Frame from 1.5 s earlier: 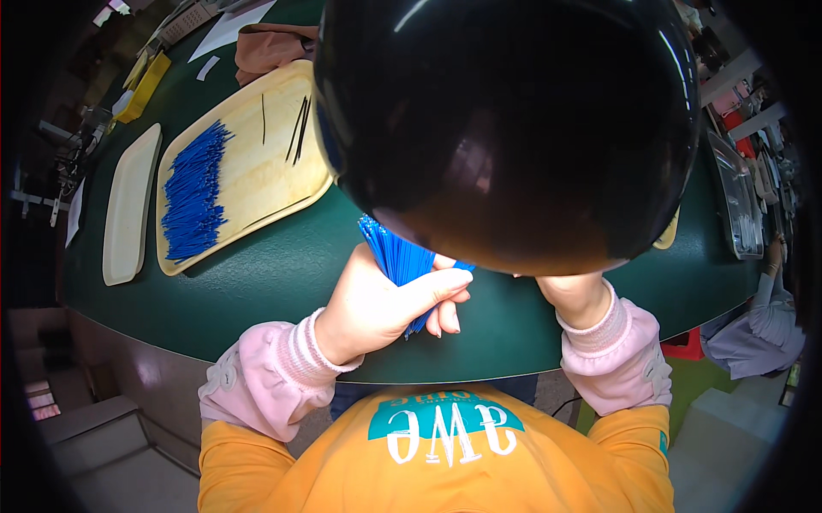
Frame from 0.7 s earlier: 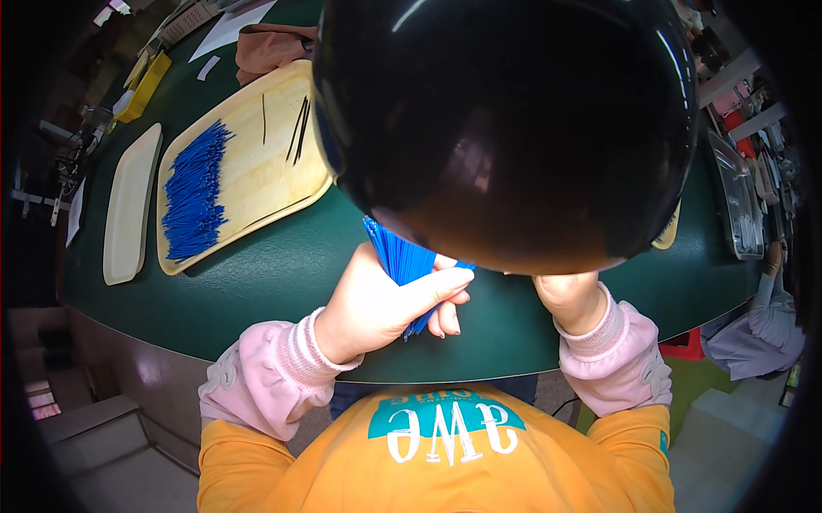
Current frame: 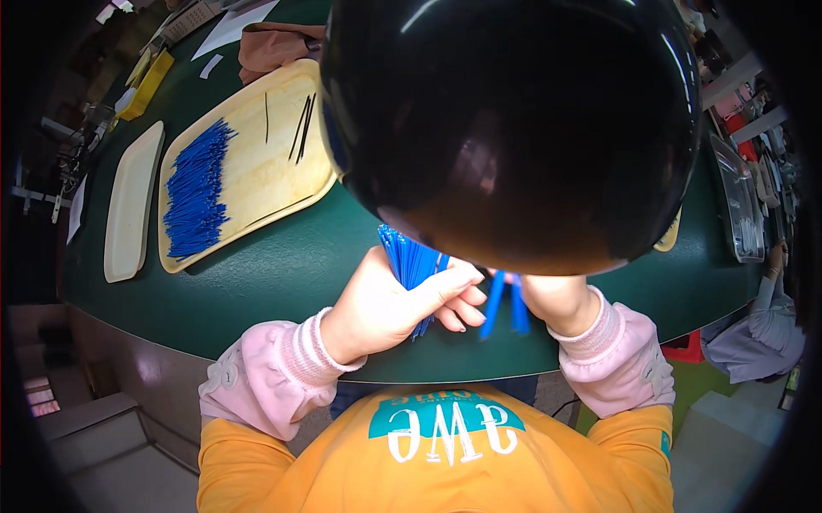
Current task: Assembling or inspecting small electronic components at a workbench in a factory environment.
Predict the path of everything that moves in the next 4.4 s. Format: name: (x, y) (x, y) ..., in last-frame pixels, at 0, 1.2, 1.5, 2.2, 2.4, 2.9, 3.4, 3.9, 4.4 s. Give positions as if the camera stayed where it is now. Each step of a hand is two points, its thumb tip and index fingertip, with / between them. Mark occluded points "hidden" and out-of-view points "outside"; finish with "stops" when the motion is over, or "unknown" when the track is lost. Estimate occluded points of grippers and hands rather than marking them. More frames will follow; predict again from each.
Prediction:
small bundle of blue wires: (505, 299) hidden hidden hidden hidden (521, 289) (511, 289) (514, 287) (518, 286)
left hand: (467, 269)/(474, 280) (461, 275)/(465, 280) (457, 269)/(462, 281) (459, 274)/(464, 279) (456, 272)/(460, 275) (469, 273)/(484, 280) (461, 268)/(459, 287) (450, 275)/(462, 283) (461, 278)/(465, 280)
right hand: (515, 228)/(493, 247) (508, 239)/(496, 241) (539, 220)/(519, 216) (524, 222)/(515, 220) (504, 230)/(488, 236) (522, 213)/(502, 234) (504, 241)/(506, 254) (476, 279)/(461, 253) (530, 233)/(508, 238)

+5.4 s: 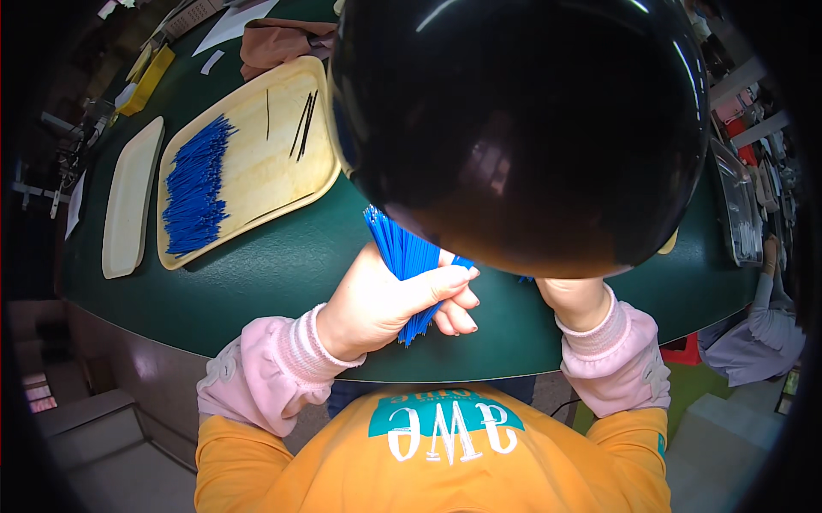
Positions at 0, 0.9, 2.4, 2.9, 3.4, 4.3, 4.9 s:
large bundle of blue wires: (411, 263) (412, 259) (410, 261) (410, 261) (416, 259) (394, 256) (388, 263)
small bundle of blue wires: (525, 280) hidden (524, 281) (522, 287) (513, 277) (496, 259) (491, 273)
left hand: (462, 273)/(466, 278) (452, 266)/(462, 277) (460, 271)/(458, 280) (453, 277)/(462, 272) (462, 261)/(469, 273) (460, 270)/(458, 260) (461, 277)/(456, 267)
right hand: (538, 221)/(520, 225) (512, 242)/(512, 222) (530, 230)/(507, 230) (542, 218)/(508, 238) (483, 243)/(468, 274) (476, 265)/(450, 294) (480, 290)/(450, 327)

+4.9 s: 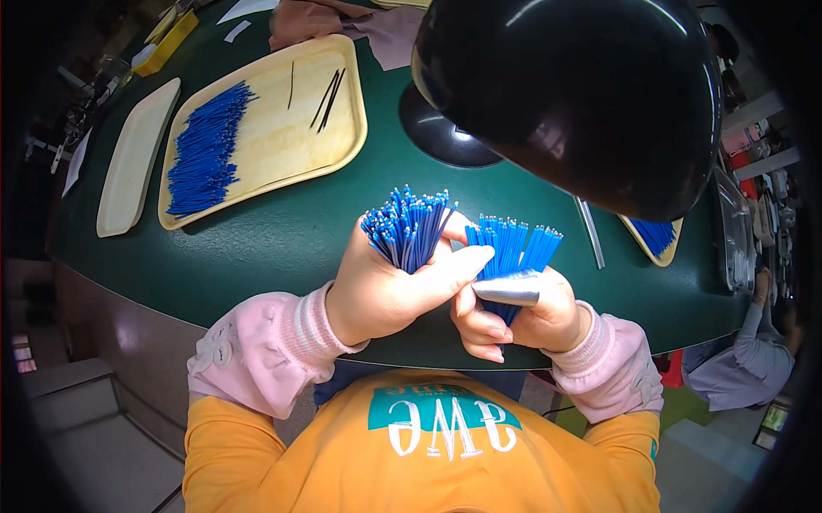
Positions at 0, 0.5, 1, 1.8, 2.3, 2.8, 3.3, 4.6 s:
large bundle of blue wires: (408, 237) (385, 222) (439, 236) (441, 217) (420, 218) (436, 228) (427, 227) (422, 231)
small bundle of blue wires: (511, 256) (535, 261) (645, 188) hidden hidden hidden hidden hidden
left hand: (481, 258)/(475, 248) (453, 232)/(462, 246) (483, 249)/(474, 250) (484, 250)/(491, 268) (474, 244)/(482, 240) (468, 256)/(487, 257) (474, 254)/(472, 268) (465, 245)/(471, 257)
right hand: (498, 272)/(466, 306) (494, 292)/(494, 295) (642, 195)/(653, 191) (523, 200)/(511, 213) (530, 223)/(520, 205) (497, 249)/(489, 213) (545, 217)/(534, 193) (553, 220)/(538, 208)

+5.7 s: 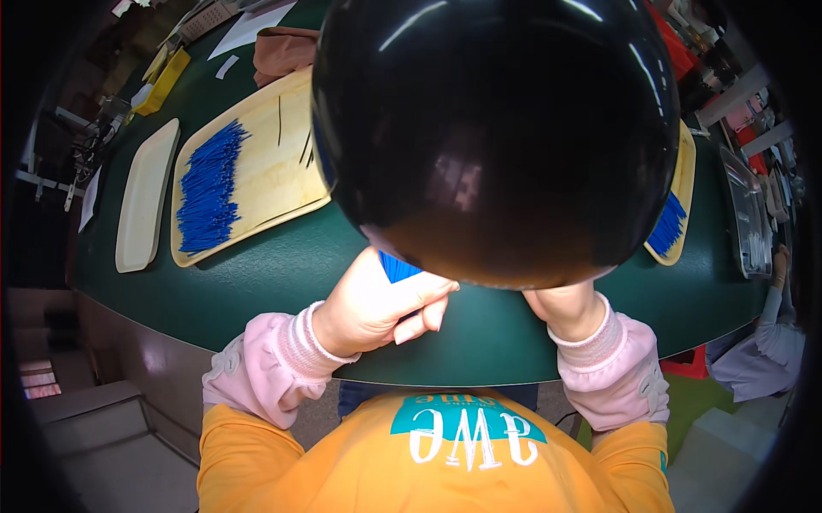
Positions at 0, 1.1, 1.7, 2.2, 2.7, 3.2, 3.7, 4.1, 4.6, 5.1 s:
right hand: (523, 231)/(504, 225) (503, 240)/(473, 244) (479, 248)/(479, 231) (493, 249)/(475, 239) (514, 232)/(501, 246) (506, 227)/(489, 230) (498, 241)/(495, 244) (517, 229)/(519, 227) (479, 261)/(475, 235) (508, 229)/(494, 236)

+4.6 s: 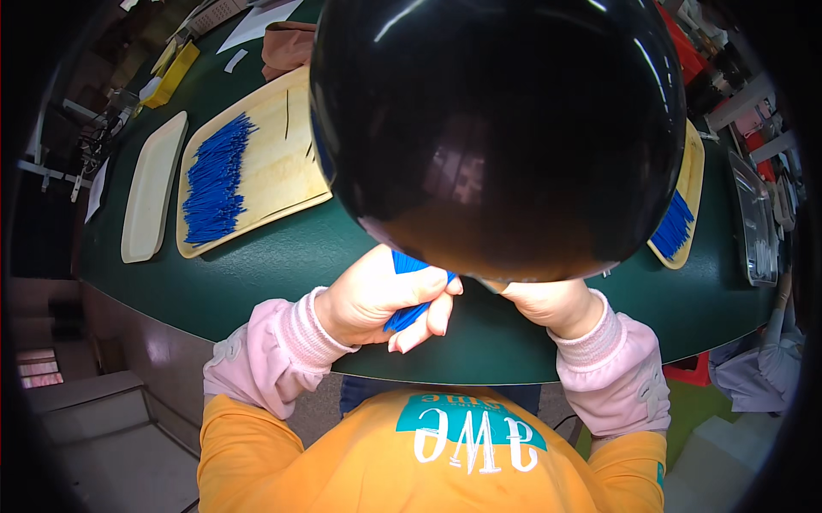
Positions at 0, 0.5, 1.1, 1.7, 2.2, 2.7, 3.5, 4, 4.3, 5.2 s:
large bundle of blue wires: (410, 269) (398, 261) (409, 274) (391, 260) (389, 260) (386, 263) (395, 264) (391, 258) (401, 265) (391, 255)
left hand: (441, 274)/(460, 280) (443, 265)/(458, 268) (447, 265)/(468, 273) (440, 265)/(444, 275) (433, 269)/(448, 269) (434, 268)/(444, 279) (444, 272)/(447, 291) (434, 270)/(447, 280) (440, 271)/(453, 281) (431, 260)/(444, 272)
right hand: (475, 262)/(472, 237) (506, 231)/(492, 238) (489, 251)/(476, 259) (473, 252)/(472, 241) (488, 257)/(489, 247) (529, 225)/(498, 248) (472, 258)/(471, 257) (520, 227)/(507, 244) (464, 268)/(465, 246) (518, 230)/(502, 236)

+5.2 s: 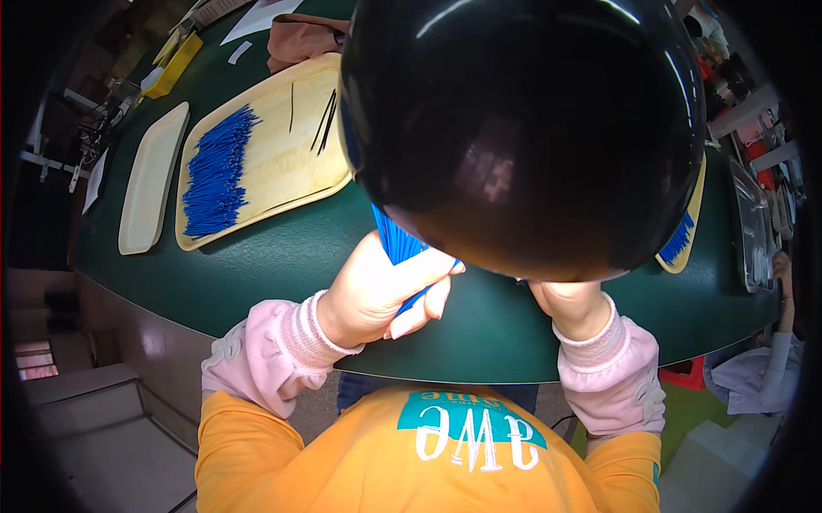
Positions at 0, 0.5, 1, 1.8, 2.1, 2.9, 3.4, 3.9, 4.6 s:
left hand: (444, 255)/(457, 267) (452, 258)/(456, 282) (447, 251)/(451, 283) (458, 259)/(461, 278) (453, 263)/(453, 278) (443, 249)/(458, 270) (449, 262)/(461, 273) (446, 260)/(460, 278) (453, 260)/(458, 283)
right hand: (532, 226)/(517, 231) (484, 261)/(483, 234) (535, 236)/(523, 251) (478, 270)/(475, 237) (538, 237)/(529, 233) (533, 258)/(495, 254) (526, 233)/(520, 260) (517, 234)/(514, 236) (524, 232)/(531, 238)

